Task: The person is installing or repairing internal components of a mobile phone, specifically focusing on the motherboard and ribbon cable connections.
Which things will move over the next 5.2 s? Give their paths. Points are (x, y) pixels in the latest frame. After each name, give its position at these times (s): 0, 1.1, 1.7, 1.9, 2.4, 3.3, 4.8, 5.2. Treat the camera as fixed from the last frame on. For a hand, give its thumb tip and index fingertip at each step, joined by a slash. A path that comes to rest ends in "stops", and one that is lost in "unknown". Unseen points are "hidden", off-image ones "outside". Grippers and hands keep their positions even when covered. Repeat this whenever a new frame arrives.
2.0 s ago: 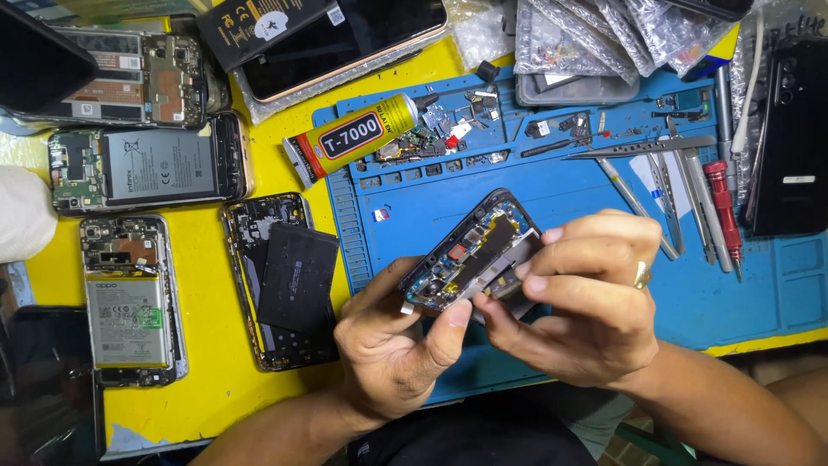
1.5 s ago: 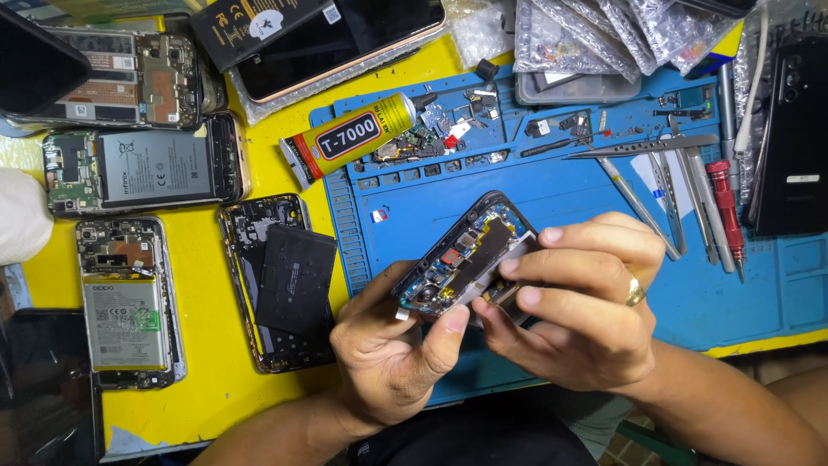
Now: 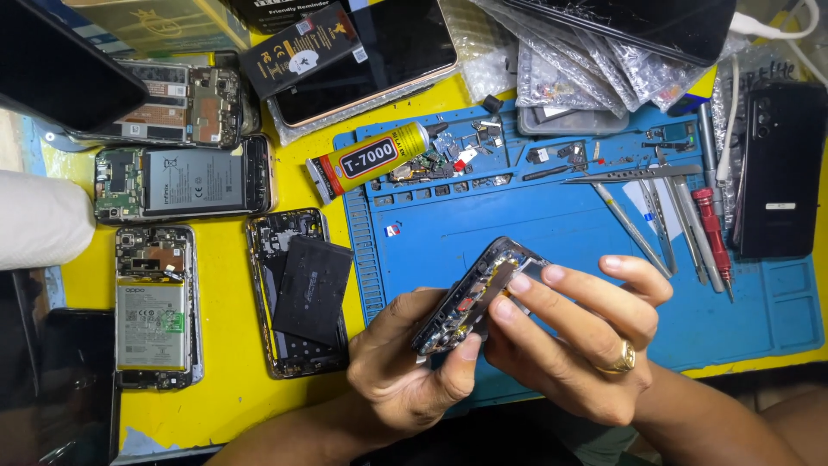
opened phone frame with blue motherboard and orange ribbon cables: (481, 306) (480, 302) (482, 281) (480, 285) (496, 297) (482, 305) (485, 297) (482, 294)
left hand: (470, 336)/(459, 295) (475, 336)/(477, 304) (468, 322)/(468, 316) (457, 303)/(456, 316) (465, 299)/(461, 322) (481, 288)/(480, 265) stops
right hand: (494, 331)/(498, 310) (506, 342)/(500, 308) (486, 324)/(488, 293) (502, 292)/(494, 274) (503, 281)/(499, 263) (504, 277)/(498, 253) (509, 268)/(508, 242) (497, 289)/(503, 233)

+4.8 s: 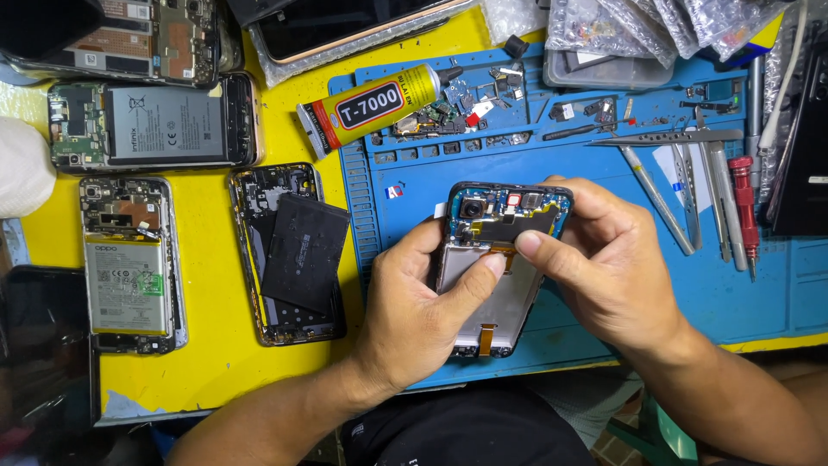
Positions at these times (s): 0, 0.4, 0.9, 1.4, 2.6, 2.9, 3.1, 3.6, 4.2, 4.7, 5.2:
opened phone frame with blue motherboard and orange ribbon cables: (497, 269) (494, 266) (495, 262) (489, 265) (494, 267) (498, 261) (494, 267) (534, 232) (507, 226) (471, 244) (413, 444)
left hand: (496, 259)/(495, 234) (492, 254)/(493, 231) (493, 266)/(490, 243) (489, 257)/(486, 237) (493, 255)/(492, 226) (498, 251)/(493, 232) (491, 251)/(482, 238) (511, 182)/(520, 165) (512, 185)/(511, 164) (474, 214)/(468, 197) (409, 445)/(406, 430)
right hand: (525, 238)/(525, 208) (511, 261)/(521, 198) (508, 249)/(514, 207) (503, 268)/(505, 202) (501, 244)/(505, 200) (507, 240)/(508, 194) (526, 233)/(514, 184) (602, 323)/(575, 301) (612, 362)/(580, 350) (731, 321)/(727, 295) (682, 391)/(661, 376)

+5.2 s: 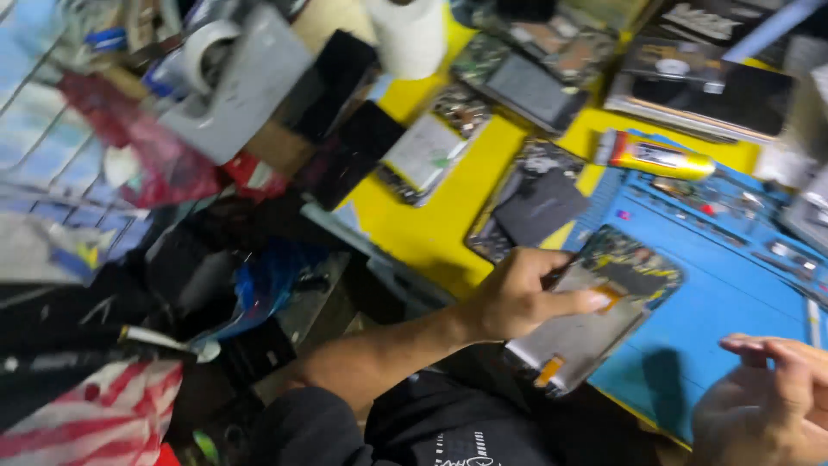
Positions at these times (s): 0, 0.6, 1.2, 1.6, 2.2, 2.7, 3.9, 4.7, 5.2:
opened phone frame with blue motherboard and orange ribbon cables: (595, 311) (304, 382) (282, 384) (270, 350) (209, 290) (202, 298) (569, 344) (643, 340) (659, 334)
small piece of clear tape: hidden hidden (171, 214) (167, 211) hidden hidden (627, 340) (676, 315) (687, 311)
left hand: (600, 303)/(584, 307) (295, 365)/(301, 355) (270, 371)/(274, 363) (260, 344)/(266, 338) (195, 280)/(185, 265) (190, 288)/(178, 266) (571, 335)/(564, 336) (647, 332)/(641, 330) (662, 333)/(661, 321)
right hand: (791, 360)/(769, 356) (125, 250)/(136, 213) (167, 242)/(172, 210) (144, 215)/(154, 218) (127, 247)/(135, 248) (182, 250)/(186, 238) (634, 358)/(632, 350) (670, 340)/(701, 298) (672, 336)/(710, 288)

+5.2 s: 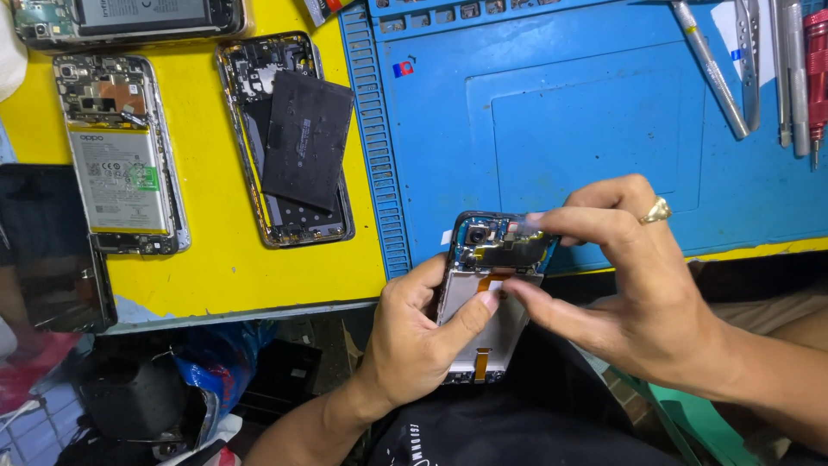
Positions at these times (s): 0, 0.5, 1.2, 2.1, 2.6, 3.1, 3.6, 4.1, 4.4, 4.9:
opened phone frame with blue motherboard and orange ribbon cables: (489, 298) (494, 294) (488, 290) (484, 279) (480, 294) (490, 281) (499, 270) (584, 224) (588, 218) (532, 233)
small piece of clear tape: (521, 252) (501, 287) (496, 287) hidden hidden hidden hidden hidden hidden hidden
left hand: (493, 294)/(501, 266) (496, 295)/(496, 289) (491, 295)/(487, 294) (484, 297)/(484, 284) (482, 297)/(480, 290) (488, 298)/(481, 289) (503, 271)/(508, 233) (457, 263)/(498, 245) (506, 280)/(509, 273) (453, 266)/(456, 279)
right hand: (512, 288)/(543, 214) (513, 319)/(504, 324) (512, 304)/(519, 307) (497, 290)/(543, 282) (510, 293)/(507, 246) (474, 291)/(496, 238) (531, 263)/(509, 207) (631, 224)/(638, 184) (630, 225)/(630, 196) (588, 298)/(588, 313)

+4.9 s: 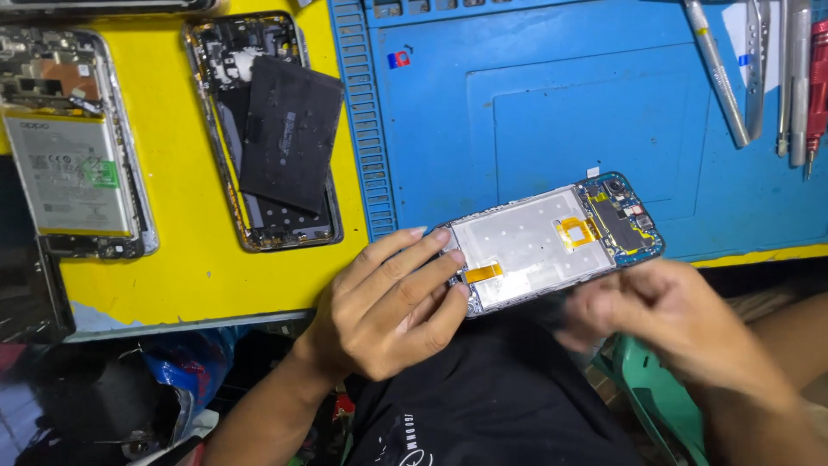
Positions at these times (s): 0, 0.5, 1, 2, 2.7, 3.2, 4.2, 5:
opened phone frame with blue motherboard and orange ribbon cables: (543, 246) (513, 242) (507, 232) (497, 229) (499, 229) (499, 229) (508, 237) (538, 235)
left hand: (457, 279)/(461, 293) (417, 298)/(416, 293) (417, 275)/(430, 275) (415, 263)/(428, 264) (419, 259)/(430, 261) (424, 252)/(428, 270) (439, 253)/(432, 267) (458, 286)/(472, 275)
right hand: (587, 305)/(584, 318) (480, 281)/(423, 263) (487, 263)/(471, 262) (456, 282)/(444, 260) (467, 284)/(451, 267) (472, 284)/(450, 269) (508, 307)/(501, 246) (478, 241)/(423, 211)

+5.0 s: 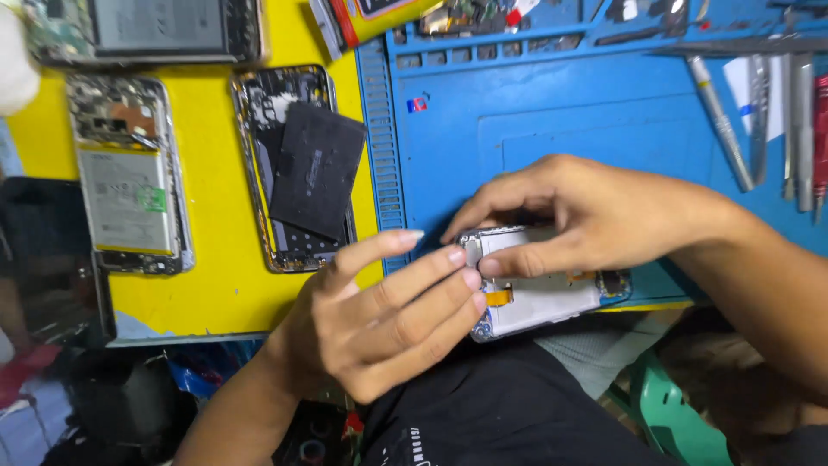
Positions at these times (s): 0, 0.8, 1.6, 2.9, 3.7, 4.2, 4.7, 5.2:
opened phone frame with blue motherboard and orange ribbon cables: (543, 274) (590, 188) (612, 161) (593, 154) (602, 165) (602, 175) (591, 186) (567, 180)
left hand: (469, 317)/(482, 307) (593, 142)/(600, 139) (605, 136)/(597, 63) (582, 124)/(582, 106) (593, 127)/(550, 164) (592, 129)/(549, 164) (585, 128)/(581, 123) (568, 116)/(576, 94)
right hand: (489, 276)/(440, 246) (634, 123)/(668, 96) (676, 79)/(706, 61) (669, 102)/(700, 79) (668, 106)/(700, 83) (656, 115)/(689, 92) (645, 107)/(666, 91) (618, 103)/(623, 70)

